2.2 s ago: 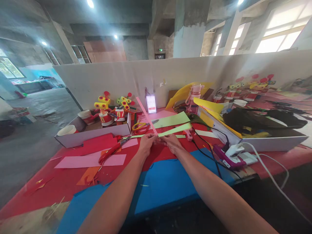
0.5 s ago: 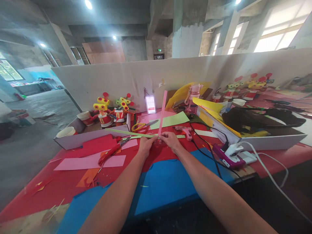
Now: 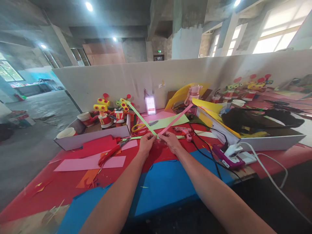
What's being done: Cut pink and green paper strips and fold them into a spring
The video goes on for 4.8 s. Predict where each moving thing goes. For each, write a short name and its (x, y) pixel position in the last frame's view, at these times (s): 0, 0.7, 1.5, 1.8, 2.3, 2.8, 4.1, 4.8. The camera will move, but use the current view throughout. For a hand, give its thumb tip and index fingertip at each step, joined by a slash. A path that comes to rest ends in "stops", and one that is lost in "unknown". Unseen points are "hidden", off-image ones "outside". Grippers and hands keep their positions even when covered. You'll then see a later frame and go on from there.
joined pink and green paper strips: (157, 136) (155, 136) (160, 141) (161, 143) (162, 151) (159, 145) (154, 135) (154, 136)
left hand: (158, 136)/(156, 139) (159, 137)/(154, 141) (160, 142)/(158, 144) (161, 145)/(158, 146) (162, 153)/(160, 154) (160, 146)/(157, 147) (155, 135)/(153, 138) (155, 137)/(153, 138)
right hand: (157, 135)/(159, 137) (174, 122)/(172, 127) (163, 130)/(161, 134) (157, 136)/(159, 142) (176, 115)/(176, 119) (189, 105)/(186, 107) (154, 136)/(154, 139) (155, 136)/(156, 136)

